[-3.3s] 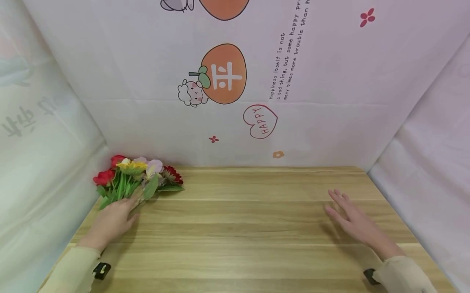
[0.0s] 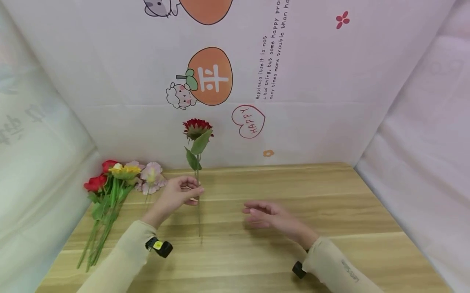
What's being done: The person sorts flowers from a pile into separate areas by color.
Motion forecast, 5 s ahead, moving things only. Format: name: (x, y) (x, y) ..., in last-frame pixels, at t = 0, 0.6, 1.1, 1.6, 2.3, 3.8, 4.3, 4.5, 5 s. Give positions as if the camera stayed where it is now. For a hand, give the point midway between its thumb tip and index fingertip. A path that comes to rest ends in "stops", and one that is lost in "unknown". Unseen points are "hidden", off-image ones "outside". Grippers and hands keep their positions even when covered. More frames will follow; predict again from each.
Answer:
dark red daisy-like flower: (198, 163) (224, 163) (229, 165) (234, 167) (253, 164) (333, 174) (339, 180) stops
left hand: (207, 189) (235, 187) (239, 187) (242, 187) (231, 191) (139, 207) (124, 211) (119, 211) (113, 213)
right hand: (252, 208) (236, 217) (238, 222) (240, 215) (261, 208) (349, 206) (357, 209) stops

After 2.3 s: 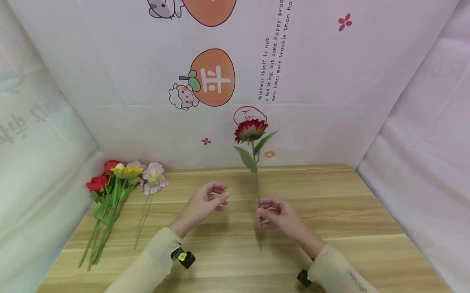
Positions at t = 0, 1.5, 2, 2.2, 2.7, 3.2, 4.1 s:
dark red daisy-like flower: (255, 165) (334, 176) (340, 181) (342, 183) (341, 184) (341, 184) (330, 190)
left hand: (233, 192) (141, 207) (125, 211) (121, 211) (115, 213) (108, 217) (105, 225)
right hand: (262, 208) (350, 207) (358, 210) (360, 211) (362, 212) (359, 211) (354, 212)

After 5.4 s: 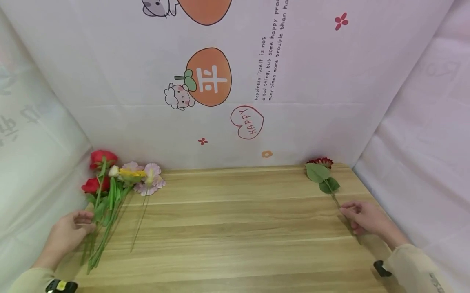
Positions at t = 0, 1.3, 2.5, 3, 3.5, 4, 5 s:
red rose: (99, 189) (113, 164) (172, 153) (202, 153) (225, 155) (236, 156) (236, 164)
left hand: (98, 221) (121, 203) (180, 193) (209, 191) (231, 194) (243, 193) (245, 177)
right hand: (346, 209) (336, 204) (301, 209) (275, 210) (245, 216) (240, 217) (244, 210)

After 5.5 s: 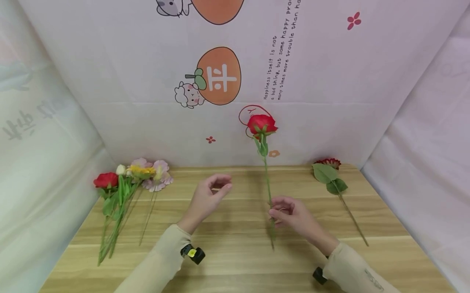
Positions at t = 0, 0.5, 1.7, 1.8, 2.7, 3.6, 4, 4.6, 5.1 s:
red rose: (267, 171) (289, 177) (303, 194) stops
left hand: (236, 182) (190, 190) (146, 205) (145, 207) (129, 209) (122, 220) (122, 223) (120, 221) (119, 219)
right hand: (274, 208) (299, 213) (314, 222) stops

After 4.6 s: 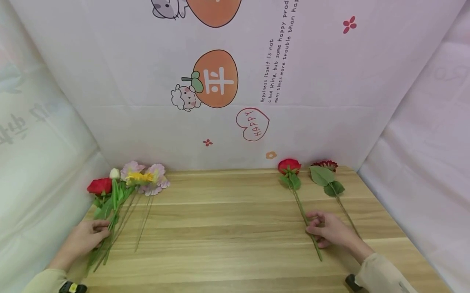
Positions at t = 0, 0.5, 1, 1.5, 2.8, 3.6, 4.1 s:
red rose: (297, 198) (297, 198) (297, 198) (297, 198) (288, 202) stops
pale pink flower: (132, 170) (132, 171) (130, 171) (127, 172) (132, 157) (177, 154) (213, 157)
left hand: (115, 226) (114, 225) (112, 225) (111, 223) (127, 206) (186, 199) (219, 200)
right hand: (310, 224) (311, 224) (310, 224) (311, 221) (303, 218) (279, 218) (253, 225)

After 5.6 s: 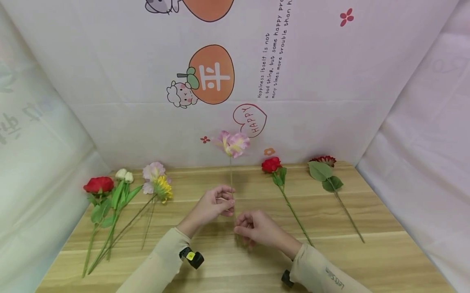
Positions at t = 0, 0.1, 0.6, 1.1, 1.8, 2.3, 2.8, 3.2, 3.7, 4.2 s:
pale pink flower: (231, 168) (231, 169) (234, 177) (238, 180) (237, 186) stops
left hand: (240, 198) (239, 198) (230, 199) (208, 199) (178, 200) (168, 205) (163, 205) (156, 201) (126, 201) (116, 223)
right hand: (240, 231) (240, 231) (246, 232) (249, 231) (250, 228) (250, 224) stops

